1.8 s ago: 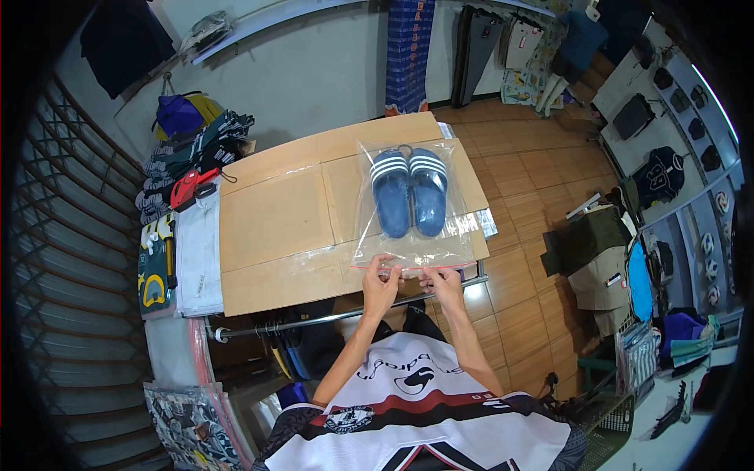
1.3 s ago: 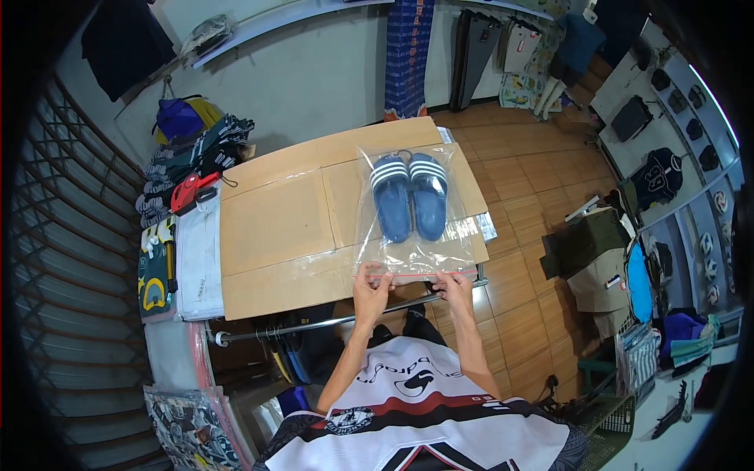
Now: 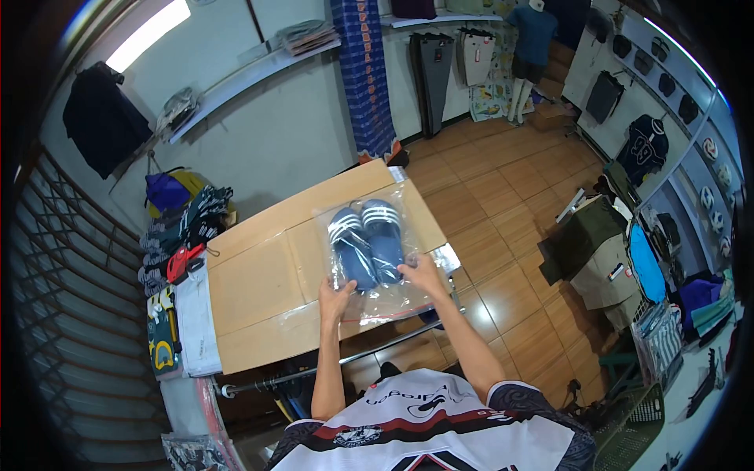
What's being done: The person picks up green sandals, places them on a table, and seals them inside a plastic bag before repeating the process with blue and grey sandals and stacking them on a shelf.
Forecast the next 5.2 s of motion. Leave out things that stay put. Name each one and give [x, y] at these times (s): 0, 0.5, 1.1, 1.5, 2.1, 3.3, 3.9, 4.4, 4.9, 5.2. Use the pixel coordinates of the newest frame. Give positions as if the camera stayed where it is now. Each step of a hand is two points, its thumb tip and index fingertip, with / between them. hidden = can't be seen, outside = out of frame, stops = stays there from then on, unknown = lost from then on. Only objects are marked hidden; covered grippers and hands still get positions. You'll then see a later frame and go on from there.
blue striped sandals in a clear zip bag: [369, 247] [474, 247] [539, 203] [517, 140] [435, 106] [284, 102] [243, 101] [207, 91] [173, 97] [173, 100]
left hand: [353, 281]/[339, 276] [473, 285]/[466, 283] [535, 221]/[527, 215] [514, 154]/[507, 150] [445, 110]/[435, 113] [288, 104]/[288, 107] [238, 108]/[231, 113] [192, 87]/[185, 89] [156, 100]/[156, 99] [156, 104]/[157, 103]
right hand: [398, 267]/[404, 264] [516, 269]/[513, 261] [566, 225]/[564, 221] [543, 153]/[542, 151] [463, 104]/[459, 104] [307, 84]/[302, 85] [252, 76]/[247, 83] [218, 72]/[211, 75] [185, 76]/[191, 74] [181, 86]/[186, 81]

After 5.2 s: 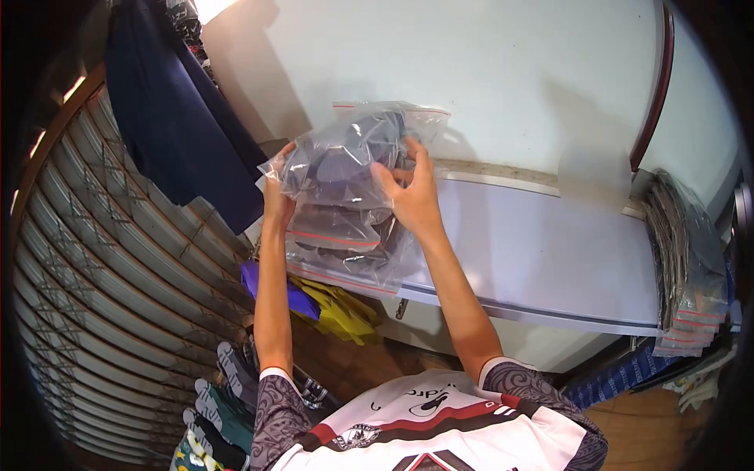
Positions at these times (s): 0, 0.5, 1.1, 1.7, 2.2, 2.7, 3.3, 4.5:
left hand: [280, 152]/[294, 143] [276, 157]/[281, 150] [351, 185]/[290, 169] [345, 235]/[291, 224] [507, 425]/[490, 420] outside unknown
right hand: [374, 167]/[408, 141] [382, 177]/[412, 154] [420, 237]/[438, 210] [462, 322]/[464, 299] [509, 395]/[508, 386] [509, 446]/[506, 440] outside unknown

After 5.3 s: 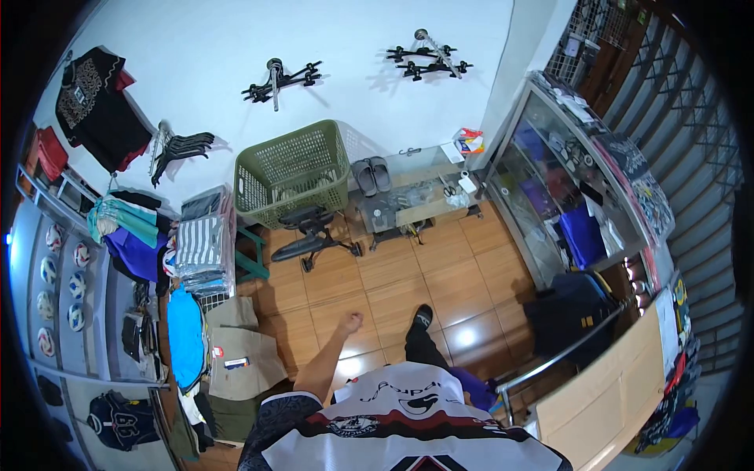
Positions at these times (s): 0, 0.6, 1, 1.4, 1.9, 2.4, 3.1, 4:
pair of grey sandals: [371, 175] [371, 175] [371, 175] [371, 175] [372, 176] [373, 174] [462, 170] [611, 283]
left hand: [361, 314]/[364, 318] [371, 275]/[372, 279] [394, 200]/[395, 205] [384, 178]/[387, 180] [376, 174]/[373, 178] [371, 173]/[368, 175] [446, 149]/[450, 157] [628, 271]/[623, 271]
right hand: [458, 375]/[455, 378] [481, 254]/[481, 257] [470, 284]/[470, 290] [454, 224]/[456, 230] [447, 218]/[451, 224] [450, 216]/[452, 223] [505, 207]/[504, 211] [636, 288]/[644, 311]

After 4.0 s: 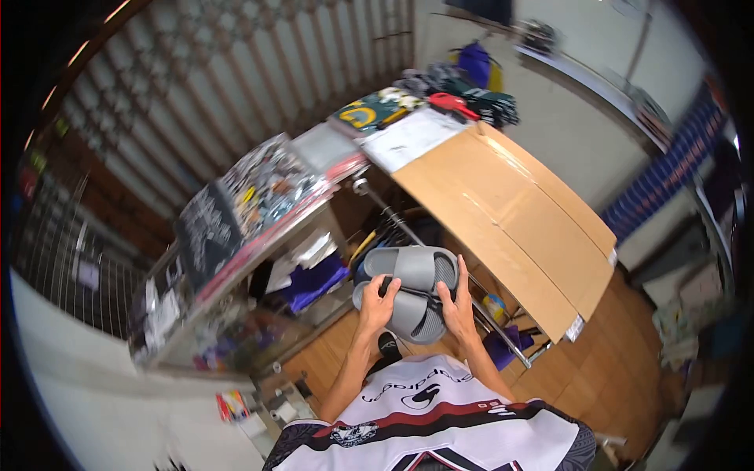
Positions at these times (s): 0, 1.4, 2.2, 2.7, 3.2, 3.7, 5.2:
pair of grey sandals: [408, 292] [475, 175] [475, 171] stops
clear plastic bag with red zip strip: [326, 148] [326, 148] [326, 148] [326, 148] [323, 148] [321, 146] [597, 237]
left hand: [399, 282]/[395, 283] [488, 155]/[479, 152] [405, 145]/[397, 141] [363, 154]/[354, 151] [343, 166]/[339, 162] [333, 154]/[331, 154] [583, 263]/[592, 262]
right hand: [439, 284]/[463, 255] [518, 242]/[539, 238] [475, 168]/[495, 141] [478, 162]/[501, 145] [538, 222]/[550, 226] [536, 221]/[548, 224] [610, 295]/[616, 289]

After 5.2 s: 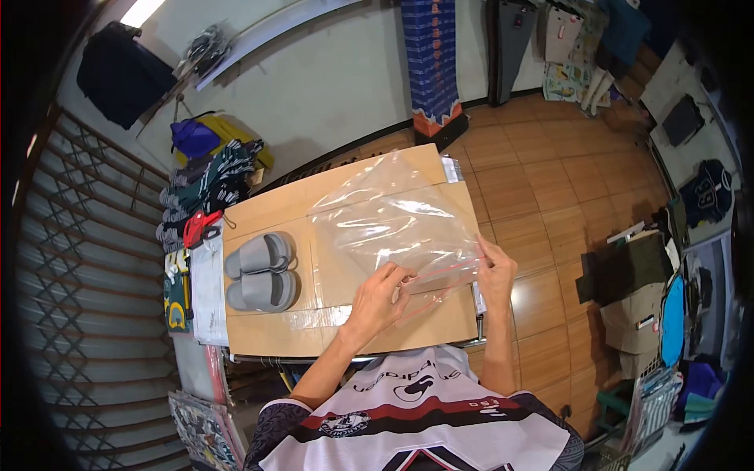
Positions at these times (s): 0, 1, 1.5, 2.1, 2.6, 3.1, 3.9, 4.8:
pair of grey sandals: [262, 273] [262, 273] [262, 273] [262, 273] [262, 273] [262, 273] [264, 272] [299, 261]
clear plastic bag with red zip strip: [395, 230] [489, 226] [477, 221] [461, 227] [442, 239] [428, 242] [406, 250] [402, 250]
left hand: [405, 289]/[412, 277] [472, 181]/[463, 176] [468, 171]/[461, 169] [437, 182]/[435, 179] [371, 202]/[376, 197] [339, 210]/[345, 204] [221, 271]/[221, 254] [275, 296]/[265, 267]
right hand: [479, 250]/[480, 235] [517, 270]/[525, 262] [501, 269]/[506, 274] [460, 293]/[464, 295] [384, 307]/[390, 312] [352, 311]/[359, 315] [346, 275]/[352, 270] [342, 256]/[348, 256]

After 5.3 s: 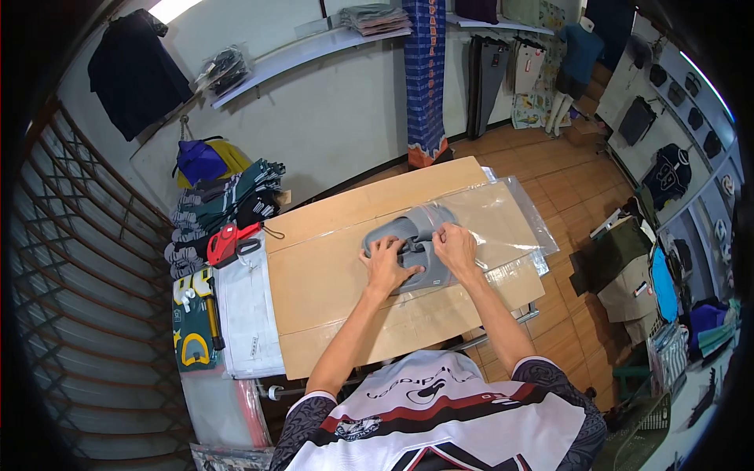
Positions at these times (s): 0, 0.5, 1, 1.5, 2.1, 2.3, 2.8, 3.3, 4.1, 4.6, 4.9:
pair of grey sandals: [411, 248] [418, 245] [422, 244] [432, 241] [485, 222] [502, 220] [507, 216] [497, 220] [546, 199] [590, 180] [526, 206]
clear plastic bag with red zip strip: [488, 230] [491, 228] [486, 228] [484, 228] [489, 214] [494, 221] [499, 219] [483, 226] [531, 207] [574, 188] [512, 223]
left hand: [422, 272]/[404, 244] [396, 282]/[375, 238] [387, 289]/[372, 240] [396, 286]/[380, 237] [454, 265]/[437, 220] [474, 256]/[456, 211] [472, 254]/[457, 220] [446, 258]/[432, 246] [442, 257]/[433, 246] [443, 253]/[431, 243] [434, 260]/[431, 256]
right hand: [438, 233]/[442, 234] [441, 233]/[447, 232] [441, 230]/[446, 231] [441, 230]/[446, 230] [466, 241]/[470, 240] [516, 256]/[518, 258] [558, 230]/[559, 231] [531, 200]/[530, 203] [580, 181]/[578, 185] [626, 166]/[623, 169] [548, 166]/[547, 171]

